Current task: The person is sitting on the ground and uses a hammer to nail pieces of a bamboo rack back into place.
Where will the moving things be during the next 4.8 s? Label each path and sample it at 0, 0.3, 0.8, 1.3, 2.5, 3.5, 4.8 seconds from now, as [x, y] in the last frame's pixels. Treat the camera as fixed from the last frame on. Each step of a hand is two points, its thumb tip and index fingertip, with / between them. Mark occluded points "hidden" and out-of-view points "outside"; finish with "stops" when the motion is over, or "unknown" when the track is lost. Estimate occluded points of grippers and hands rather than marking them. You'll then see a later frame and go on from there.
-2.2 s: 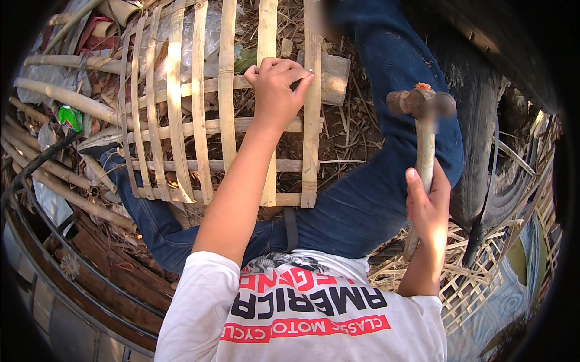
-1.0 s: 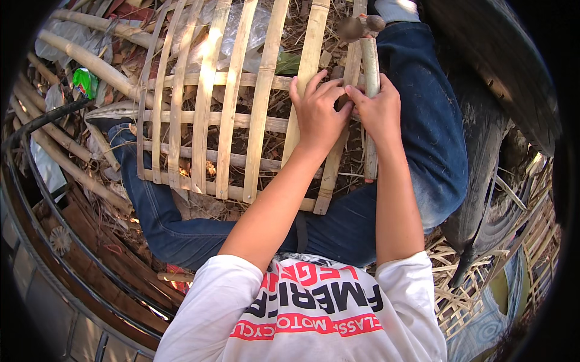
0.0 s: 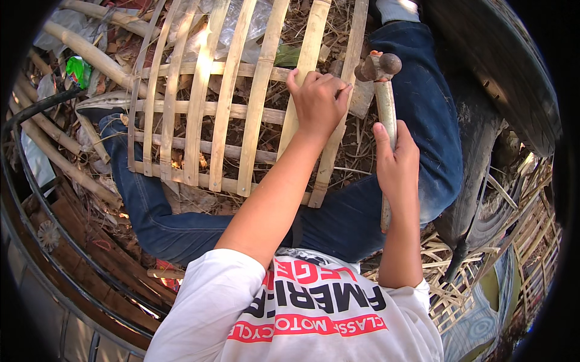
hammer with wooden handle: [387, 116] [382, 120] [380, 119] [381, 119] [400, 116] [384, 114] [384, 111]
bamboo slat rack: [234, 83] [235, 83] [234, 83] [233, 82] [234, 95] [233, 89] [231, 93]
left hand: [349, 86]/[342, 91] [349, 86]/[344, 89] [347, 87]/[345, 87] [348, 87]/[344, 90] [352, 86]/[346, 89] [358, 101]/[344, 64] [358, 100]/[349, 66]

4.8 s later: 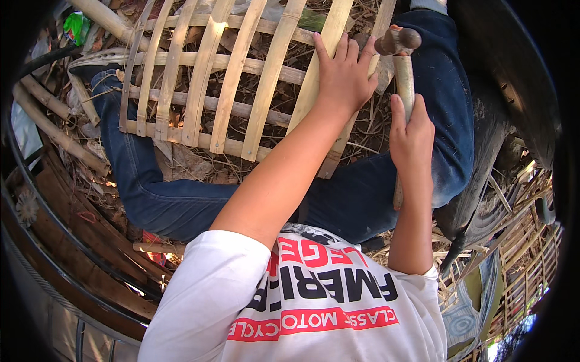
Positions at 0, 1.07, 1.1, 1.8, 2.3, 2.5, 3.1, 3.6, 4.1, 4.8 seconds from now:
hammer with wooden handle: [405, 89] [408, 88] [403, 92] [389, 205] [374, 226] [373, 225] [382, 220] stops
bamboo slat rack: [241, 52] [241, 59] [243, 59] [256, 43] [253, 40] [253, 41] [253, 37] [252, 30] stops
left hand: [376, 75]/[371, 40] [376, 76]/[372, 41] [375, 79]/[371, 44] [335, 60]/[349, 39] [334, 58]/[332, 45] [332, 62]/[332, 47] [338, 60]/[334, 38] [332, 52]/[328, 33] [332, 54]/[329, 32] [358, 70]/[363, 35]
right hand: [395, 95]/[404, 108] [403, 105]/[409, 121] [400, 109]/[406, 124] [384, 225]/[396, 222] [374, 241]/[391, 232] [377, 243]/[392, 232] [352, 89]/[360, 88] [350, 84]/[357, 84] [348, 76]/[355, 84] [378, 74]/[384, 65]

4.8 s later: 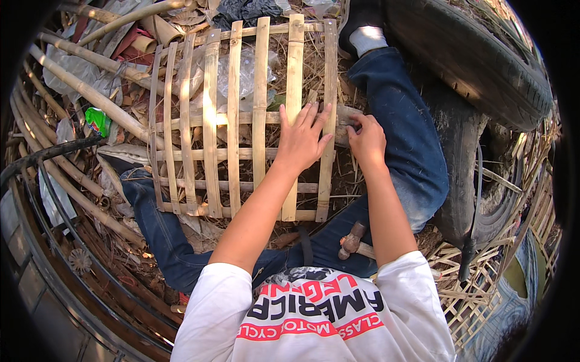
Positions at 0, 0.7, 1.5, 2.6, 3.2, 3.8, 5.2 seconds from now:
hammer with wooden handle: [364, 249] [364, 249] [364, 249] [364, 249] [376, 252] [353, 152] [346, 151]
left hand: [331, 133]/[326, 102] [333, 134]/[333, 104] [334, 134]/[332, 104] [334, 120]/[329, 119] stops
right hand: [351, 128]/[353, 118] [340, 121]/[338, 116] [335, 112]/[339, 113] [367, 119]/[382, 117] [380, 260]/[387, 250] [355, 151]/[353, 163] [349, 149]/[349, 161]

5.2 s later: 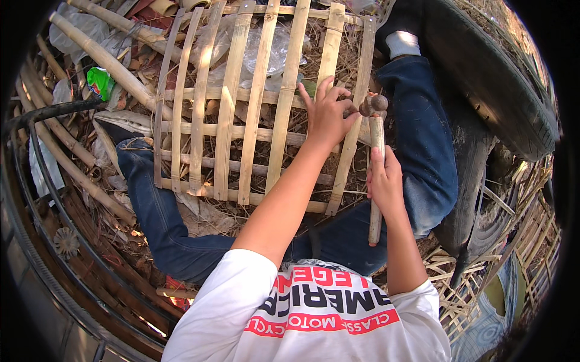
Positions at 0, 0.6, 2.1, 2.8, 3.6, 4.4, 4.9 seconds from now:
hammer with wooden handle: [378, 149] [385, 150] [381, 149] [384, 150] [377, 148] [393, 149] [375, 149]
left hand: [356, 114]/[352, 112] [364, 132]/[357, 98] [360, 134]/[353, 98] [360, 134]/[356, 97] [363, 135]/[355, 100] [363, 135]/[358, 99] [364, 132]/[353, 106]
right hand: [374, 147]/[371, 159] [382, 147]/[375, 158] [375, 147]/[371, 159] [379, 147]/[375, 159] [379, 149]/[374, 161] [393, 149]/[387, 165] [375, 152]/[376, 164]

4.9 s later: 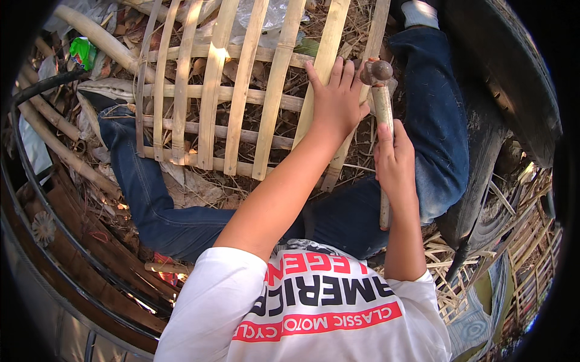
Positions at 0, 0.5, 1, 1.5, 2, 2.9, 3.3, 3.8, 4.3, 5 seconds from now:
hammer with wooden handle: [385, 119] [406, 124] [410, 130] [410, 137] [406, 137] [392, 107] [380, 103] [397, 106] [390, 129] [391, 124]
left hand: [369, 102]/[359, 72] [367, 100]/[363, 64] [369, 108]/[362, 61] [361, 109]/[361, 60] [360, 111]/[358, 59] [272, 119]/[267, 96] [286, 79]/[292, 48] [355, 120]/[346, 59] [362, 113]/[362, 65] [361, 112]/[353, 77]
right hand: [382, 124]/[382, 138] [406, 127]/[394, 144] [408, 133]/[396, 146] [408, 139]/[398, 153] [404, 139]/[395, 151] [374, 109]/[378, 106] [365, 105]/[369, 102] [378, 107]/[382, 108] [383, 132]/[383, 143] [387, 126]/[388, 138]

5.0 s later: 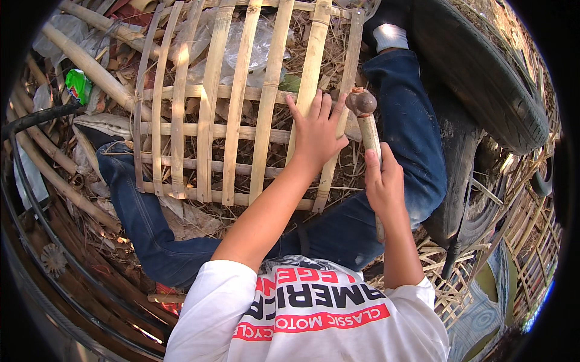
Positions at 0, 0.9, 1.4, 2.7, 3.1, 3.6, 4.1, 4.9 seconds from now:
hammer with wooden handle: [372, 147] [382, 142] [380, 138] [365, 146] [373, 142] [385, 146] [391, 149] [398, 171]
bamboo slat rack: [243, 101] [242, 107] [240, 108] [242, 106] [238, 107] [236, 113] [239, 111] [269, 99]
left hand: [344, 137]/[334, 106] [349, 136]/[344, 96] [347, 141]/[336, 87] [319, 140]/[321, 79] [320, 144]/[324, 83] [320, 141]/[324, 82] [319, 143]/[322, 83] [335, 128]/[314, 90]
right hand: [368, 149]/[370, 159] [377, 145]/[375, 160] [376, 142]/[373, 156] [367, 146]/[369, 159] [373, 145]/[370, 162] [374, 146]/[369, 160] [389, 149]/[382, 166] [394, 175]/[388, 178]

